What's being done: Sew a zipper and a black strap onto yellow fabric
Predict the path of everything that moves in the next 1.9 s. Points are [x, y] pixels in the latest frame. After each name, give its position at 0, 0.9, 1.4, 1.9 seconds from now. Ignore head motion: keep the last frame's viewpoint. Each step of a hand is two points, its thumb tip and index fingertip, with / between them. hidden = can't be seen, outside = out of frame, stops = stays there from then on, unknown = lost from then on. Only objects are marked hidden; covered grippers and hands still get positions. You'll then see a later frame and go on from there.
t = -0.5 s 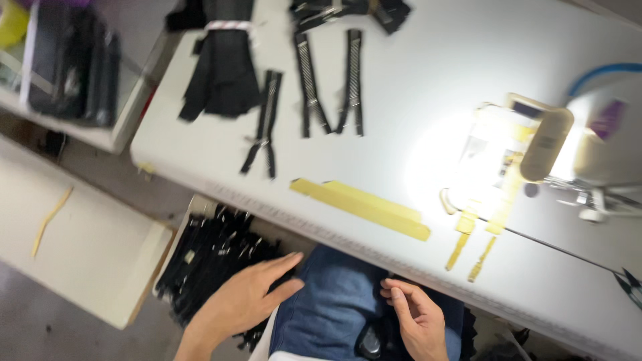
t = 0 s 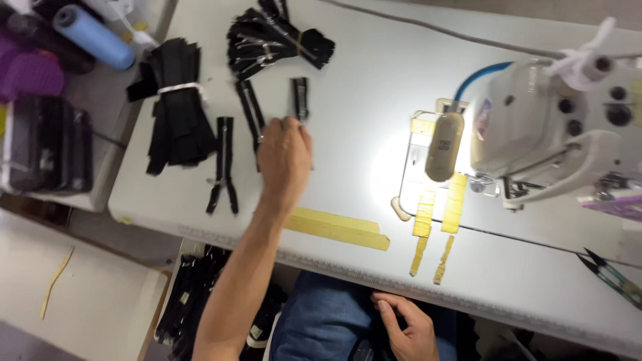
black zipper with metal teeth: [302, 118] [390, 222] stops
left hand: [301, 128]/[294, 129] [369, 225]/[358, 207] [221, 149]/[223, 147] [162, 106]/[165, 117]
right hand: [381, 304]/[374, 296] [428, 225]/[431, 203] [406, 243]/[419, 221] unknown

